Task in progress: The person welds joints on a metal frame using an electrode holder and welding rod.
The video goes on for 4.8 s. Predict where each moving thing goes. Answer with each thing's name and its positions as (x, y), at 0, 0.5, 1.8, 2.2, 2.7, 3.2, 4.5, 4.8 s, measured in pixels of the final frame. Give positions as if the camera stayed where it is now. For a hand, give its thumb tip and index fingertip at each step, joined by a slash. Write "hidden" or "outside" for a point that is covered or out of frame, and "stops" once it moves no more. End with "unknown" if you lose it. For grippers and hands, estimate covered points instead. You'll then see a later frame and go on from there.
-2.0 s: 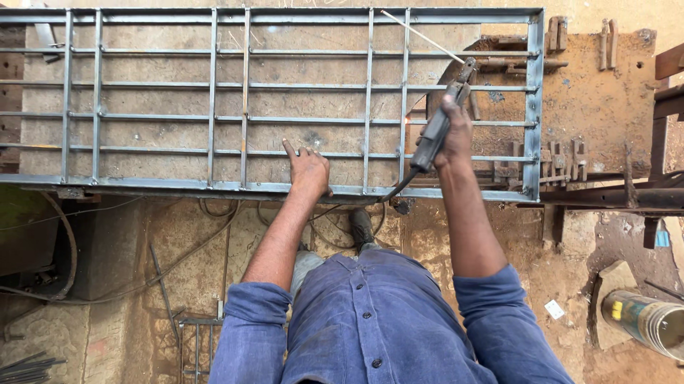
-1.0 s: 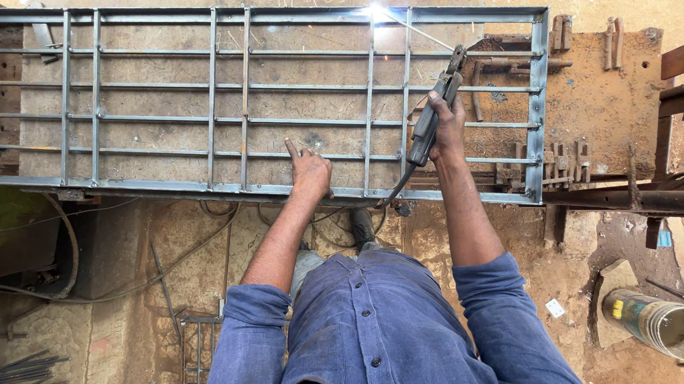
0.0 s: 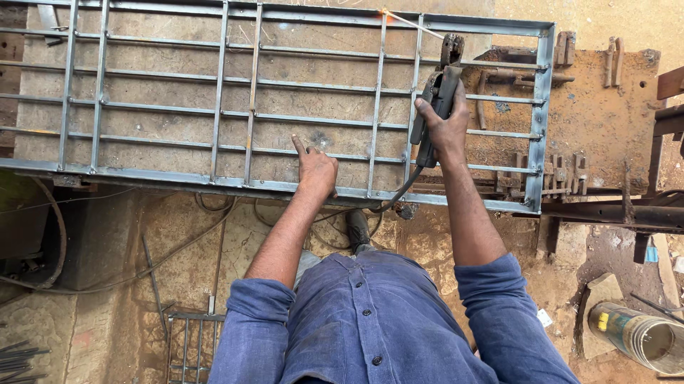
electrode holder with welding rod: (438, 102) (440, 102) (465, 114) (469, 114) (465, 110) (466, 111) (478, 143) (505, 189)
right hand: (418, 101)/(460, 80) (418, 104)/(458, 79) (446, 111)/(482, 92) (451, 111)/(488, 94) (448, 110)/(486, 92) (448, 110)/(484, 89) (474, 139)/(477, 128) (515, 188)/(499, 176)

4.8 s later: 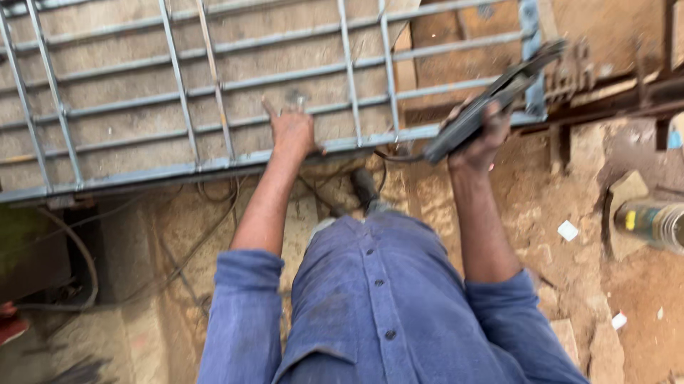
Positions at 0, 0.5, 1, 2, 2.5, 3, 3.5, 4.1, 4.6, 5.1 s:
electrode holder with welding rod: (486, 107) (481, 215) (463, 269) (456, 256) (458, 254) (454, 254) (453, 251) (459, 249) (461, 247) (439, 251)
left hand: (323, 156)/(301, 125) (321, 154)/(302, 117) (323, 154)/(305, 107) (318, 155)/(300, 126) (317, 153)/(301, 117) (316, 157)/(304, 108) (316, 155)/(302, 115) (316, 153)/(301, 120) (319, 151)/(302, 111) (320, 147)/(300, 100)
right hand: (496, 102)/(479, 95) (458, 226)/(508, 184) (429, 298)/(484, 263) (427, 285)/(480, 245) (427, 283)/(480, 244) (424, 283)/(476, 243) (424, 281)/(474, 240) (429, 279)/(480, 237) (427, 277)/(483, 238) (411, 281)/(459, 239)

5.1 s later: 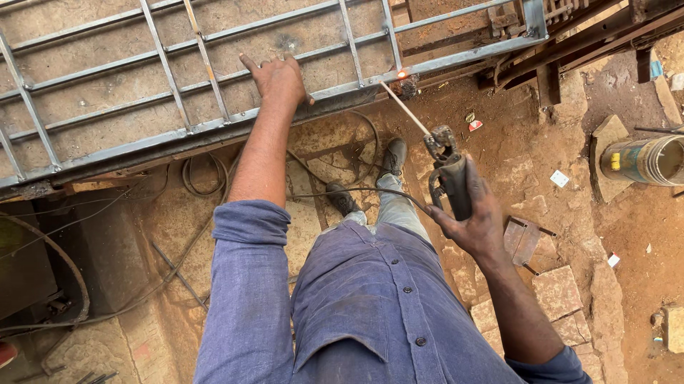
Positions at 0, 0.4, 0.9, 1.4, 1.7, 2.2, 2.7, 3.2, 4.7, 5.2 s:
electrode holder with welding rod: (451, 174) (438, 170) (437, 170) (436, 169) (434, 168) (434, 168) (435, 166) (440, 173) hidden outside
black welding cable: (369, 189) (369, 189) (369, 189) (369, 189) (369, 189) (369, 189) (369, 189) (369, 189) (575, 128) outside
left hand: (312, 105)/(285, 59) (312, 105)/(285, 66) (310, 105)/(286, 72) (310, 107)/(284, 77) (311, 107)/(285, 74) (309, 107)/(285, 74) (310, 109)/(285, 75) (298, 84)/(287, 65) (279, 158)/(277, 160) outside
right hand: (427, 212)/(470, 156) (418, 210)/(455, 154) (418, 208)/(454, 151) (419, 206)/(455, 150) (417, 206)/(453, 150) (416, 207)/(450, 149) (416, 206)/(452, 149) (418, 207)/(462, 152) unknown

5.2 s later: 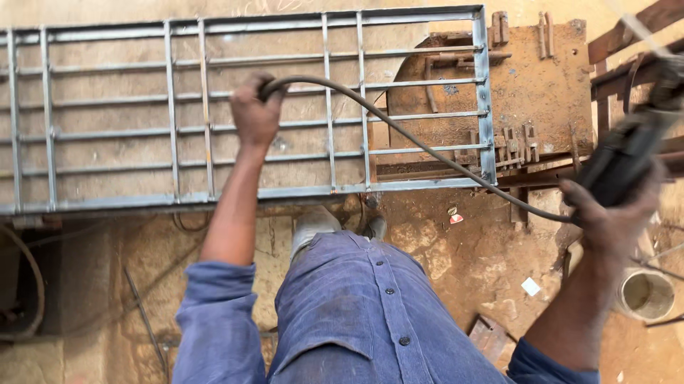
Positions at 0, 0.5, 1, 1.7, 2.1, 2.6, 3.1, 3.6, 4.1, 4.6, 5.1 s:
electrode holder with welding rod: (628, 149) (499, 118) (477, 90) (463, 76) (459, 72) (457, 70) (458, 80) (463, 85) stops
black welding cable: (395, 128) (391, 128) (383, 129) (378, 127) (381, 126) stops
left hand: (284, 79)/(278, 86) (316, 84)/(304, 78) (318, 88)/(304, 70) (316, 89)/(303, 67) (316, 86)/(302, 68) (317, 87)/(303, 76) stops
right hand: (566, 182)/(642, 148) (483, 160)/(528, 128) (463, 129)/(500, 95) (454, 118)/(490, 77) (460, 104)/(486, 66) (447, 96)/(484, 66) (452, 101)/(482, 81) (453, 108)/(481, 96) stops

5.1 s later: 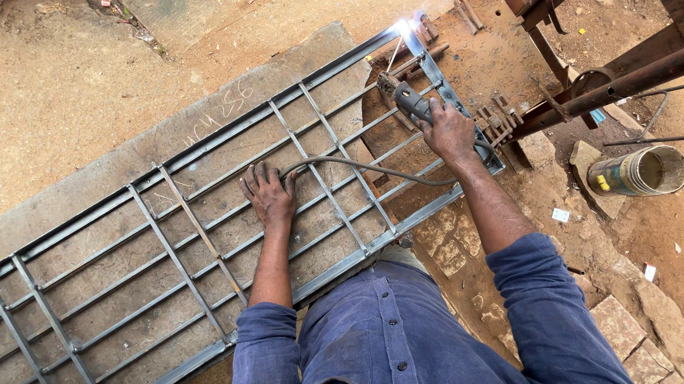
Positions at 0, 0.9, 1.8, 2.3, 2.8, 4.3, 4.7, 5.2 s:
right hand: (418, 126)/(435, 101) (420, 123)/(435, 96) (421, 122)/(435, 93) (435, 125)/(432, 100) (431, 129)/(427, 104) (434, 123)/(429, 98) stops

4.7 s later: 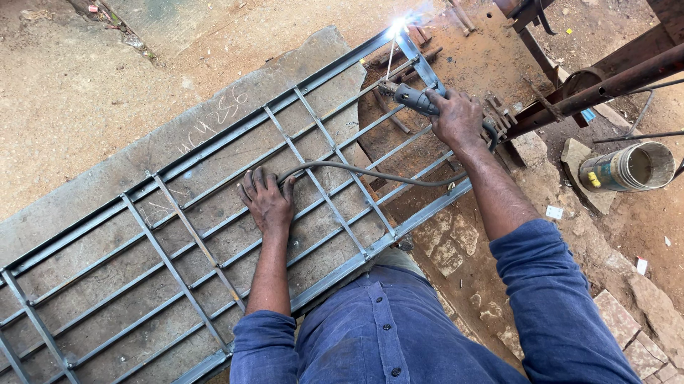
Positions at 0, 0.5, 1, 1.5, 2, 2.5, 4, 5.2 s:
electrode holder with welding rod: (415, 99) (415, 100) (415, 97) (415, 97) (416, 97) (416, 97) (520, 98) (495, 261)
black welding cable: (361, 171) (361, 170) (361, 170) (361, 170) (361, 171) (362, 169) (384, 175) (395, 228)
right hand: (432, 119)/(428, 94) (433, 119)/(427, 96) (435, 116)/(427, 92) (435, 117)/(428, 92) (437, 114)/(428, 90) (434, 116)/(428, 92) (510, 142)/(532, 116) (480, 298)/(508, 275)

